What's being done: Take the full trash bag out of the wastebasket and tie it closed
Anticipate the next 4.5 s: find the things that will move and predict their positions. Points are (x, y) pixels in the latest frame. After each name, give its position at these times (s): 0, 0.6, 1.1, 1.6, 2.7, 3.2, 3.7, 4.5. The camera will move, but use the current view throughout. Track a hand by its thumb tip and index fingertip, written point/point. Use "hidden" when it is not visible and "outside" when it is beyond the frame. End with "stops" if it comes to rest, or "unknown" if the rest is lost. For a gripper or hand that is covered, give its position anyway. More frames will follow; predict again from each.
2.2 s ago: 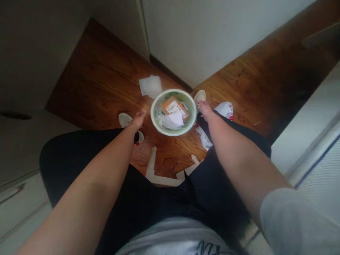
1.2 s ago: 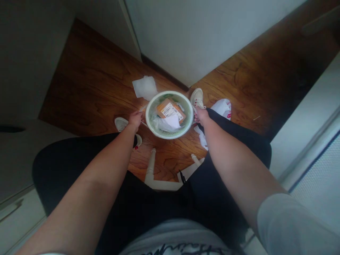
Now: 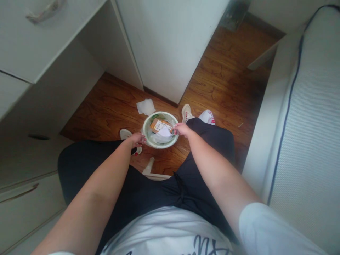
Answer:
translucent plastic trash bag full of rubbish: (161, 130) (157, 134) (157, 134) (157, 136) (151, 144) (141, 149) (136, 185) (144, 158)
left hand: (147, 137)/(145, 137) (147, 136)/(145, 138) (149, 138)/(146, 140) (152, 141)/(148, 141) (126, 126)/(127, 129) unknown
right hand: (173, 128)/(174, 130) (172, 131)/(171, 132) (173, 131)/(173, 132) (177, 132)/(177, 133) (172, 115)/(179, 118) (238, 74)/(233, 69) unknown

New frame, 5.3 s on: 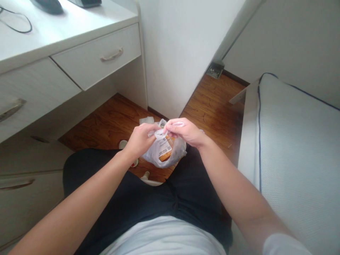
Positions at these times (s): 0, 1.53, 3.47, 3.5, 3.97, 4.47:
translucent plastic trash bag full of rubbish: (165, 147) (154, 137) (160, 149) (160, 148) (144, 138) (120, 126)
left hand: (158, 133)/(161, 132) (131, 137)/(126, 141) (146, 145)/(140, 155) (146, 145)/(140, 155) (146, 122)/(141, 126) (113, 116)/(113, 119)
right hand: (163, 127)/(165, 134) (175, 132)/(175, 138) (170, 100)/(172, 106) (169, 100)/(171, 105) (141, 110)/(139, 106) (170, 130)/(171, 130)

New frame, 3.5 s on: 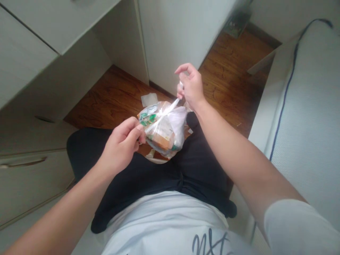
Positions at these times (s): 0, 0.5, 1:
translucent plastic trash bag full of rubbish: (164, 128) (144, 117) (118, 104)
left hand: (146, 125)/(141, 136) (145, 97)/(140, 102) (108, 92)/(109, 96)
right hand: (173, 66)/(176, 74) (136, 80)/(133, 73) (175, 107)/(176, 108)

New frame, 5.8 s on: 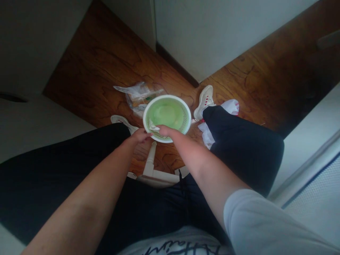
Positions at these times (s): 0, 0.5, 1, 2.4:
white paper tissue: (155, 128) (164, 133) (162, 127) hidden
left hand: (155, 135)/(152, 135) (147, 117)/(146, 115) (151, 118)/(147, 118) (142, 90)/(160, 95)
right hand: (156, 133)/(153, 131) (168, 134)/(168, 135) (166, 131)/(167, 130) unknown

